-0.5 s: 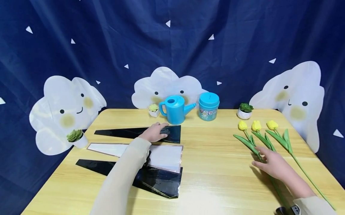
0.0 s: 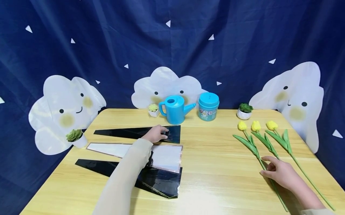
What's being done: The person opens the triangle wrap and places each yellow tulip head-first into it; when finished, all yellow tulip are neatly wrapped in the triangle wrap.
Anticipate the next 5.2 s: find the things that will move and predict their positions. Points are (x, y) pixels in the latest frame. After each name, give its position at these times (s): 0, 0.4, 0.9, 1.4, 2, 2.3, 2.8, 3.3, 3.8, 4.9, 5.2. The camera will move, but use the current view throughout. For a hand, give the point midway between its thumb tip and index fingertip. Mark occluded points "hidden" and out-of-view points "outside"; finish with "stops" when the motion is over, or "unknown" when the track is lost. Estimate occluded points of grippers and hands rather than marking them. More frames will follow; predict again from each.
yellow tulip with green stem: (257, 154) (257, 154) (257, 154) (257, 154) (257, 154) (256, 153) (256, 152) (256, 148) (248, 135) (237, 124) (224, 125)
left hand: (167, 135) (167, 134) (165, 135) (164, 134) (165, 134) (166, 133) (164, 133) (162, 134) stops
right hand: (261, 167) (259, 167) (259, 167) (259, 168) (259, 168) (260, 167) (261, 168) (259, 159) (247, 146) (223, 129) (210, 127)

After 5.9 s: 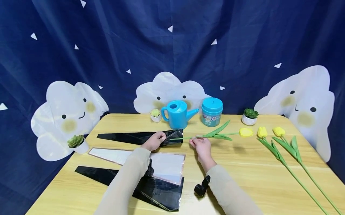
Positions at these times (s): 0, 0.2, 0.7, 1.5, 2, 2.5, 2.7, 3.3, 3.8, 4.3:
yellow tulip with green stem: (207, 136) (204, 137) (198, 137) (199, 140) (200, 140) (200, 139) (199, 139) (199, 139) (200, 140) (196, 141)
right hand: (193, 138) (190, 138) (183, 142) (193, 138) (203, 134) (208, 135) (206, 137) (205, 138) (205, 137) (202, 138)

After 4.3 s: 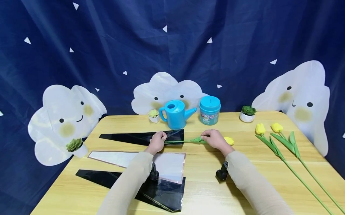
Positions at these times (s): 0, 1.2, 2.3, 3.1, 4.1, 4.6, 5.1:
yellow tulip with green stem: (195, 140) (184, 141) (183, 141) (176, 139) (171, 139) stops
right hand: (200, 137) (191, 139) (203, 144) (197, 141) (193, 139) (199, 140) (199, 140)

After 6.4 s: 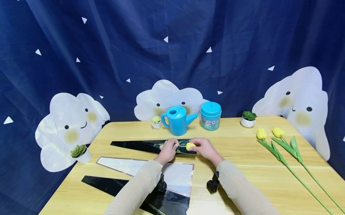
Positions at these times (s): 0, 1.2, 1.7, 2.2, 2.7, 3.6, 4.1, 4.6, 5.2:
yellow tulip with green stem: (159, 145) (153, 145) (151, 144) stops
left hand: (176, 147) (177, 145) (177, 144) (174, 144) (175, 143) (172, 171) (168, 170) (166, 167) (166, 166)
right hand: (189, 146) (187, 146) (184, 145) (187, 145) (218, 145) (285, 168) (289, 169) stops

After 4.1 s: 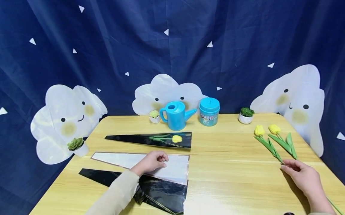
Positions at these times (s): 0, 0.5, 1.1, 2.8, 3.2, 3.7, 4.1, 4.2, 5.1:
yellow tulip with green stem: (280, 159) (281, 160) (280, 161) hidden (277, 142) (258, 140) (240, 146) (235, 148) (206, 156)
left hand: (166, 164) (164, 162) (164, 161) (163, 159) (163, 158) (162, 158) (162, 158) (162, 158) (164, 156)

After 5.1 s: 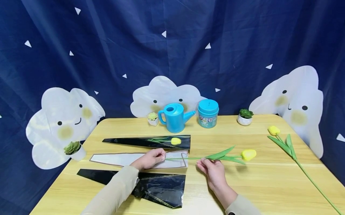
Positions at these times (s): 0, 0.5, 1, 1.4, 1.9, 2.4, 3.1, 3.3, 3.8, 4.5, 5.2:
yellow tulip with green stem: (205, 158) (199, 158) (195, 157) (197, 159) (197, 159) (198, 159) (198, 159) (198, 160) (198, 160) (197, 161) (191, 161)
right hand: (202, 160) (195, 161) (190, 160) (195, 162) (213, 161) (236, 154) (222, 153) (215, 156) (206, 163) (204, 164) (197, 164)

